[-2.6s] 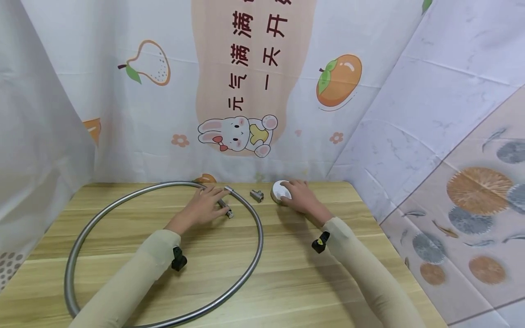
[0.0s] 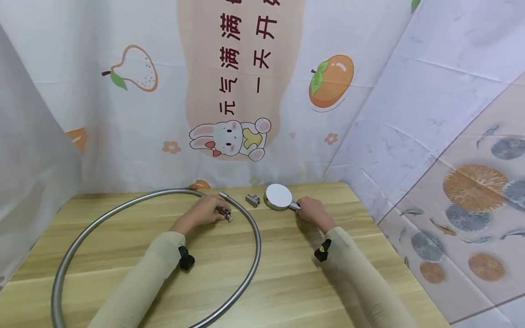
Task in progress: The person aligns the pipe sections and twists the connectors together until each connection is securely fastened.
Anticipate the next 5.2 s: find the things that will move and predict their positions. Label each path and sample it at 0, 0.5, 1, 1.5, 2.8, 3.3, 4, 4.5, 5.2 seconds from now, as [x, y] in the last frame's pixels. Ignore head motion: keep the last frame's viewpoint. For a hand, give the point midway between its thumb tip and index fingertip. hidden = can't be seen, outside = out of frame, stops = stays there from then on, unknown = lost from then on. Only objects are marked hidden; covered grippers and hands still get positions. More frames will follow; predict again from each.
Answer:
chrome handheld shower head: [294, 206] [293, 206] [292, 205] [291, 204] [271, 157] [292, 142] [300, 144] stops
flexible metal shower hose: [74, 247] [77, 242] [78, 241] [78, 241] [79, 243] [87, 237] [95, 234] stops
left hand: [224, 215] [225, 215] [226, 215] [227, 213] [232, 189] [232, 182] [232, 171] [237, 171] [242, 167]
right hand: [299, 213] [299, 214] [298, 213] [299, 212] [263, 168] [281, 145] [288, 145] [285, 145] [283, 146]

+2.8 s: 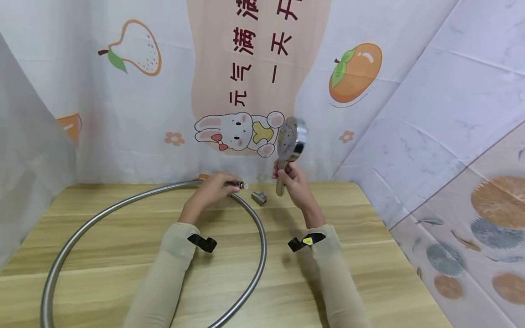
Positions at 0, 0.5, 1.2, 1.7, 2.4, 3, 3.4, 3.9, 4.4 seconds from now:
chrome handheld shower head: [285, 157] [311, 143] [323, 146] [321, 146] [319, 147] [316, 147] stops
flexible metal shower hose: [69, 245] [78, 239] [87, 237] [88, 236] [88, 236] [87, 240] stops
left hand: [238, 187] [239, 180] [240, 168] [246, 169] [251, 166] [240, 171] [237, 169] [240, 161] [241, 163]
right hand: [274, 167] [297, 144] [307, 145] [303, 145] [302, 145] [298, 146] stops

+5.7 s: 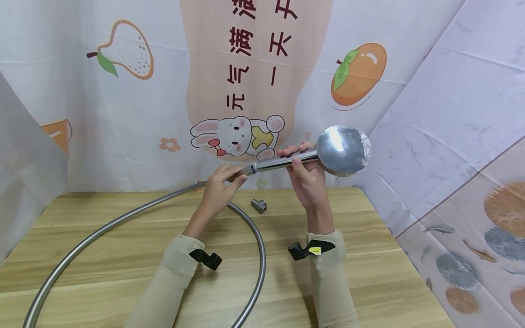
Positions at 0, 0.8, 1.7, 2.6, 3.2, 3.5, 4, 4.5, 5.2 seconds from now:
chrome handheld shower head: [313, 155] [312, 155] [303, 158] stops
left hand: [244, 175] [245, 175] [236, 165] stops
right hand: [295, 153] [291, 154] [283, 153] [280, 160] [279, 160] [277, 162] [272, 165] stops

